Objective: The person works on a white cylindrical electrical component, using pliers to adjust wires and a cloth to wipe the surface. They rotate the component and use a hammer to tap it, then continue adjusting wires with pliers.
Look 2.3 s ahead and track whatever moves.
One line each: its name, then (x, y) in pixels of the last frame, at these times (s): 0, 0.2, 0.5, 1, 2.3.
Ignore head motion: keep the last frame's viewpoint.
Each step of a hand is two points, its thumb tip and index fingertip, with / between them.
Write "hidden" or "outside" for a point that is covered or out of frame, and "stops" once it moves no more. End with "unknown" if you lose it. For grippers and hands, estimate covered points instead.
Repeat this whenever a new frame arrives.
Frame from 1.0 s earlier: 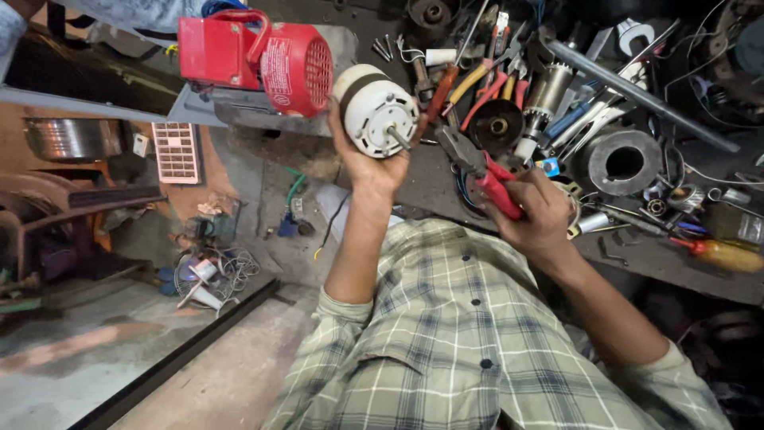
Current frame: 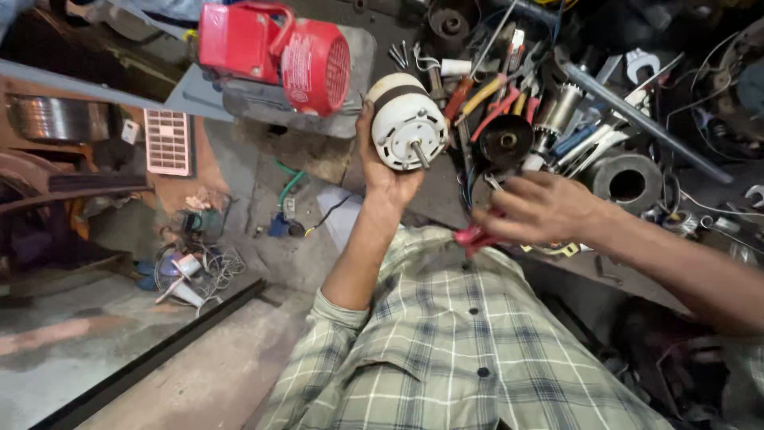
white cylindrical motor with black band: (406, 122) (398, 119) (394, 118) (384, 121) (392, 122)
red-handled combination pliers: (487, 227) (545, 183) (529, 176) (483, 223) (479, 225)
left hand: (364, 109)/(401, 91) (358, 106)/(387, 88) (358, 110)/(378, 97) (322, 125)/(383, 76) (387, 171)/(359, 110)
right hand: (489, 216)/(476, 205) (517, 183)/(542, 143) (534, 201)/(553, 178) (494, 253)/(481, 235) (524, 237)/(506, 256)

